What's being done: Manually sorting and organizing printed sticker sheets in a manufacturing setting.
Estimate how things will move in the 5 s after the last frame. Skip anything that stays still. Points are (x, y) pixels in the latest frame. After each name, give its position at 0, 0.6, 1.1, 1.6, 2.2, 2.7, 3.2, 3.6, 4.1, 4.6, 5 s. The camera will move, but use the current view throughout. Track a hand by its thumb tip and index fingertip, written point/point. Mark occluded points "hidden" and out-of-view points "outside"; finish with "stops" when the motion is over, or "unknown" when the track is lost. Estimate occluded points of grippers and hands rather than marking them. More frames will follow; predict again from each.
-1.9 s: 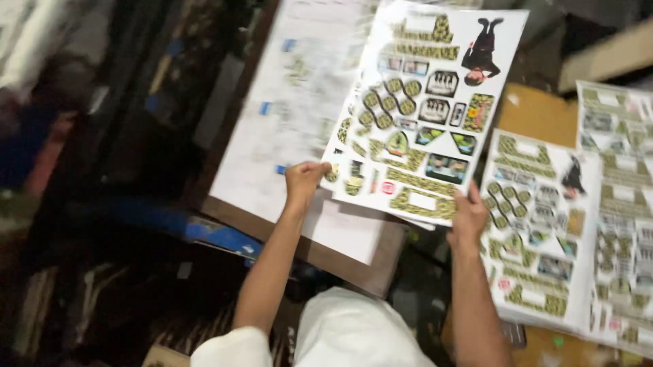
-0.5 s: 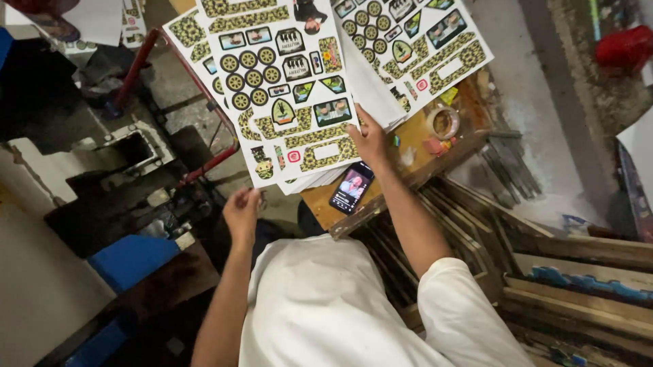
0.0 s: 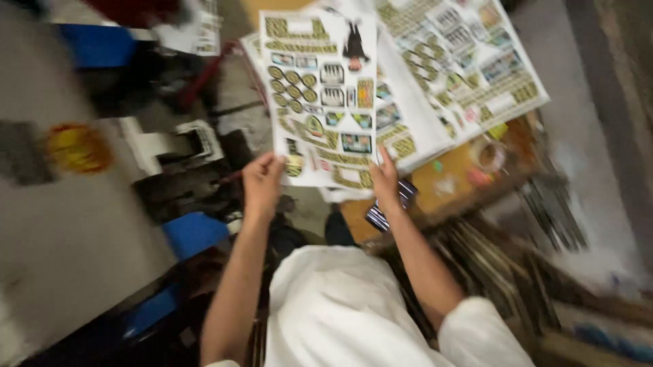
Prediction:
camouflage sticker sheet: (321, 99) (163, 109) (109, 133) (109, 133) (109, 133) (109, 133) (109, 133) hidden hidden hidden hidden
camouflage sticker sheet: (393, 112) (393, 112) (393, 112) (393, 112) (317, 85) (257, 107) (167, 119) (117, 134) hidden hidden hidden
camouflage sticker sheet: hidden hidden hidden hidden hidden (375, 139) (375, 139) (375, 139) (375, 139) (375, 139) (296, 98)
left hand: (283, 161)/(289, 158) (140, 204)/(147, 207) (82, 244)/(77, 245) (280, 222)/(282, 214) (313, 170)/(314, 166) (236, 192)/(240, 187) (139, 200)/(142, 203) (99, 233)/(97, 232) (290, 219)/(293, 220) (317, 186)/(315, 177) (261, 176)/(262, 164)
right hand: (370, 165)/(377, 145) (242, 166)/(238, 144) (247, 185)/(234, 167) (324, 177)/(330, 146) (342, 158)/(345, 142) (325, 166)/(320, 146) (229, 177)/(225, 153) (250, 186)/(239, 175) (321, 182)/(324, 152) (320, 174)/(323, 161) (349, 168)/(352, 151)

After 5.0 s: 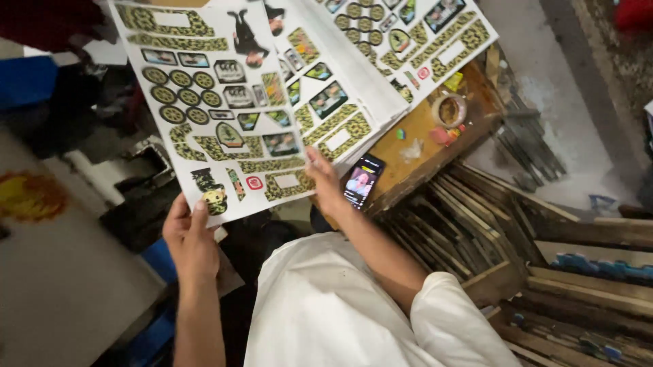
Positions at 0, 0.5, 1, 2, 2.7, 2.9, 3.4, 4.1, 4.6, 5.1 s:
camouflage sticker sheet: (216, 107) outside outside outside outside outside hidden hidden hidden hidden
camouflage sticker sheet: (321, 92) (321, 92) (321, 92) (321, 92) (178, 135) (86, 156) (19, 209) stops
camouflage sticker sheet: hidden hidden hidden hidden (306, 123) (306, 123) (306, 123) (306, 123) (255, 97) (157, 180)
left hand: (201, 202)/(201, 188) (96, 268)/(110, 267) (21, 303)/(28, 305) (254, 194)/(264, 195) (165, 236)/(177, 231) (102, 269)/(117, 261) (59, 285)/(67, 290) (255, 227)/(256, 222) (264, 184)/(269, 181) (193, 235)/(202, 227)
right hand: (306, 167)/(306, 148) (185, 200)/(175, 179) (164, 232)/(146, 219) (265, 185)/(267, 181) (279, 172)/(267, 153) (219, 185)/(207, 166) (153, 233)/(138, 213) (266, 195)/(264, 164) (288, 168)/(293, 145) (292, 179)/(281, 159)

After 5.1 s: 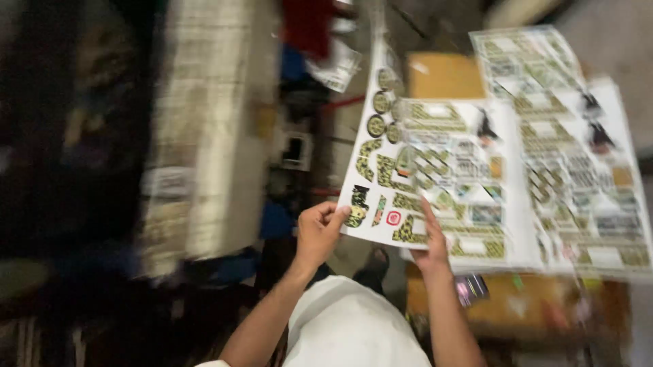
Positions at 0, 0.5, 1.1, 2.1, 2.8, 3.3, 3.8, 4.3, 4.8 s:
camouflage sticker sheet: (383, 153) (228, 143) (142, 75) (142, 75) (142, 75) hidden hidden hidden hidden
camouflage sticker sheet: (459, 181) (459, 181) (459, 181) (428, 149) (276, 122) (237, 133) stops
camouflage sticker sheet: hidden hidden hidden hidden (438, 212) (438, 212) (438, 212) (415, 145) (383, 167)
left hand: (345, 207)/(349, 206) (219, 175)/(221, 178) (201, 205)/(205, 201) (382, 205)/(384, 196) (240, 191)/(244, 192) (195, 195)/(192, 195) (317, 235)/(319, 229) (368, 218)/(370, 211) (353, 213)/(357, 204)
right hand: (423, 218)/(421, 197) (311, 181)/(317, 162) (370, 211)/(384, 189) (447, 221)/(461, 208) (339, 186)/(340, 170) (312, 204)/(308, 185) (375, 222)/(398, 200) (376, 213)/(393, 191) (410, 225)/(413, 207)

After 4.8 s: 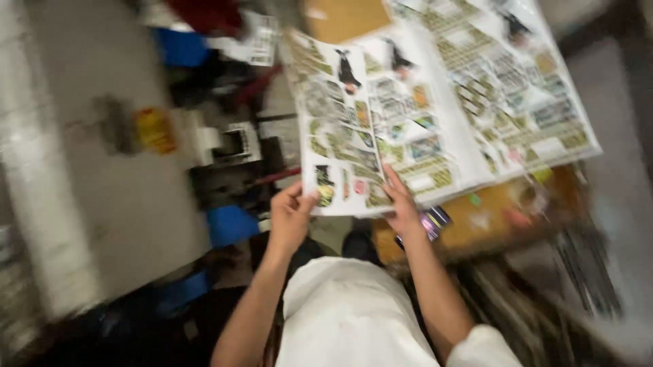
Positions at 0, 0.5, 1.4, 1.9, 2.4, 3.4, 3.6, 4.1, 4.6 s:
camouflage sticker sheet: (335, 133) (200, 123) hidden hidden hidden hidden hidden hidden hidden
camouflage sticker sheet: (410, 117) (410, 117) (410, 117) (410, 117) (359, 116) (109, 146) stops
camouflage sticker sheet: hidden hidden hidden hidden (426, 132) (426, 132) (426, 132) (426, 132) (366, 100)
left hand: (316, 193)/(318, 181) (181, 204)/(189, 206) (229, 240)/(232, 234) (335, 204)/(335, 198) (333, 170)/(331, 151) (154, 211)/(157, 213) (134, 226)/(137, 222) (334, 217)/(334, 209) (340, 178)/(342, 177)
right hand: (385, 185)/(384, 165) (281, 170)/(276, 151) (338, 192)/(349, 161) (334, 183)/(341, 157) (407, 171)/(412, 154) (264, 176)/(255, 155) (322, 180)/(320, 160) (343, 189)/(351, 163) (421, 202)/(422, 201)

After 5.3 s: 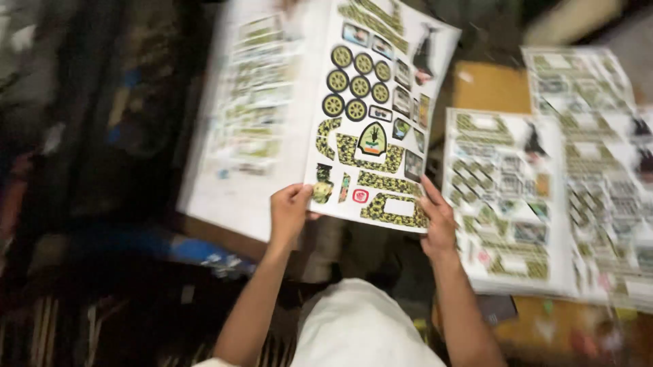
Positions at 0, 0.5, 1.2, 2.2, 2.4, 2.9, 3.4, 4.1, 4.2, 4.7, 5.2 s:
camouflage sticker sheet: (375, 117) (287, 120) hidden hidden (239, 89) (239, 89) hidden hidden hidden hidden hidden
camouflage sticker sheet: (500, 196) (500, 196) (500, 196) (420, 138) (379, 116) (274, 112) (207, 90) stops
camouflage sticker sheet: hidden hidden hidden (484, 191) (484, 191) (484, 191) (484, 191) (491, 164) (499, 162) (486, 149) (306, 127)
left hand: (311, 185)/(317, 188) (238, 173)/(235, 179) (373, 237)/(375, 234) (369, 192)/(369, 195) (312, 187)/(319, 191) (238, 159)/(238, 164) (266, 212)/(268, 209) (421, 230)/(420, 229) (427, 223)/(426, 223) (420, 198)/(421, 188) (265, 175)/(266, 179)
right hand: (422, 198)/(424, 177) (328, 189)/(330, 169) (409, 229)/(425, 208) (436, 220)/(433, 205) (423, 200)/(424, 178) (323, 177)/(327, 159) (408, 234)/(431, 212) (462, 265)/(460, 268) (482, 268)/(480, 273) (472, 218)/(466, 204) (352, 189)/(359, 167)

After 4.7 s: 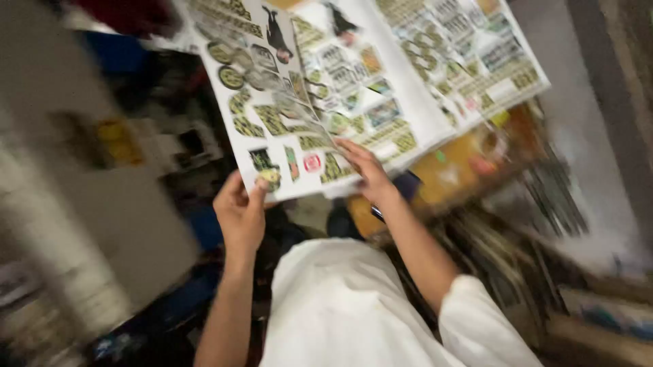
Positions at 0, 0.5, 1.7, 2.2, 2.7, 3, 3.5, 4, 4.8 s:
camouflage sticker sheet: (270, 102) (78, 186) hidden hidden outside outside hidden hidden hidden
camouflage sticker sheet: (357, 87) (357, 87) (357, 87) (310, 94) (153, 138) (127, 165) (23, 173) stops
camouflage sticker sheet: hidden hidden hidden hidden (333, 138) (333, 138) (333, 138) (333, 138) (254, 103)
left hand: (260, 182)/(258, 168) (129, 233)/(135, 235) (317, 202)/(317, 196) (305, 158)/(295, 140) (156, 238)/(168, 238) (121, 233)/(126, 235) (78, 281)/(77, 276) (303, 218)/(302, 211) (236, 180)/(232, 162)
right hand: (346, 154)/(338, 141) (216, 198)/(210, 170) (323, 192)/(325, 178) (391, 139)/(404, 122) (274, 177)/(263, 155) (212, 197)/(206, 174) (281, 187)/(276, 166) (311, 190)/(310, 165) (327, 174)/(323, 163)

